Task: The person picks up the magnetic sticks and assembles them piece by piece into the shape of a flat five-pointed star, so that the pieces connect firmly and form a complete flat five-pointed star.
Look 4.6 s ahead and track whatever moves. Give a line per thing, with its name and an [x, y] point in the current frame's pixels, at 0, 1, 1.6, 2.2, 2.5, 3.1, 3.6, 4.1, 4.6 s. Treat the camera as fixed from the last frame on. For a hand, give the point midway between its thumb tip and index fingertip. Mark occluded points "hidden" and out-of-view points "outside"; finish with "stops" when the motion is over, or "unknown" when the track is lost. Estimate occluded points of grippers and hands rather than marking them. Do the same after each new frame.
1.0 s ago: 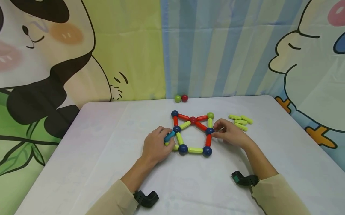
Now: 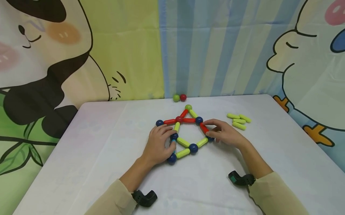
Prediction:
lime green magnetic stick: [239, 126] [237, 126] [217, 124] [211, 124] [209, 122] stops
right hand: [204, 129] [238, 127] [218, 124] [211, 125] [210, 123] [210, 123] [220, 117] [237, 117] [237, 121]

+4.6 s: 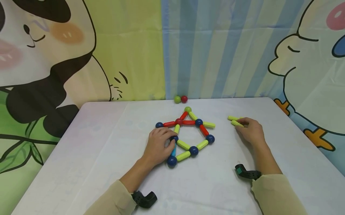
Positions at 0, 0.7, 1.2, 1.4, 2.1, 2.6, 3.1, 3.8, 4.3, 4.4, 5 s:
lime green magnetic stick: [238, 124] [232, 121] [228, 125] [225, 128] [218, 133] [215, 132] [215, 131] [215, 131] hidden hidden hidden
right hand: [238, 123] [232, 121] [227, 124] [225, 127] [219, 130] [217, 126] [218, 120] [199, 101] [188, 97] [187, 98] [184, 99]

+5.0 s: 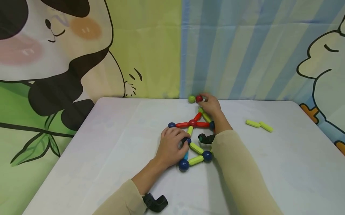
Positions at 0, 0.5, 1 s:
red magnetic ball: [199, 99] [200, 100] [206, 95]
right hand: [199, 99] [201, 99] [206, 95]

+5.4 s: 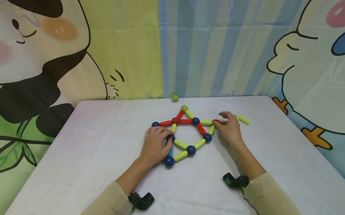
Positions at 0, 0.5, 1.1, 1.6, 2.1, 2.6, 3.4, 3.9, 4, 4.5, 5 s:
lime green magnetic stick: [206, 122] [204, 121] [196, 115] [186, 113] [183, 113] stops
lime green magnetic stick: [212, 130] [208, 125] [204, 119] [195, 115] [192, 114] stops
lime green magnetic stick: [232, 118] [232, 118] [232, 118] [232, 118] [232, 118] [232, 118] [224, 122] [211, 122] [210, 123] [207, 124] [206, 124]
red magnetic ball: [216, 123] [210, 118] [203, 112] [191, 108] [187, 107] stops
left hand: [171, 137] [170, 137] [176, 144] [178, 148] [173, 140] [169, 137] stops
right hand: [216, 119] [207, 130] [205, 127] [205, 126] [202, 128] [225, 117] [223, 122] [210, 122] [209, 123] [204, 124] [209, 120]

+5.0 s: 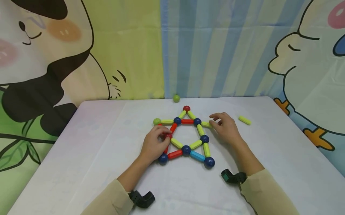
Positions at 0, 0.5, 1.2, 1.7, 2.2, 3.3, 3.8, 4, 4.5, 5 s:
lime green magnetic stick: [245, 120] [245, 120] [243, 120] [230, 116] [222, 120] [214, 134] [213, 133] [212, 133] [211, 132] [212, 130]
right hand: [210, 120] [236, 111] [244, 120] [232, 116] [224, 119] [215, 132] [214, 130] [214, 129] [214, 128] [215, 117]

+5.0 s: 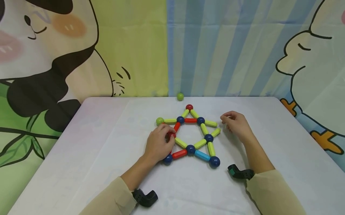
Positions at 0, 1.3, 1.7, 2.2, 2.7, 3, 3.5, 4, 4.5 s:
green magnetic ball: [180, 97] [180, 97] [180, 96] [180, 96] [180, 97] [181, 96] [189, 91] [203, 96] [217, 106]
right hand: [220, 117] [182, 95] [179, 96] [179, 97] [180, 97] [182, 96] [190, 91] [204, 93] [216, 105]

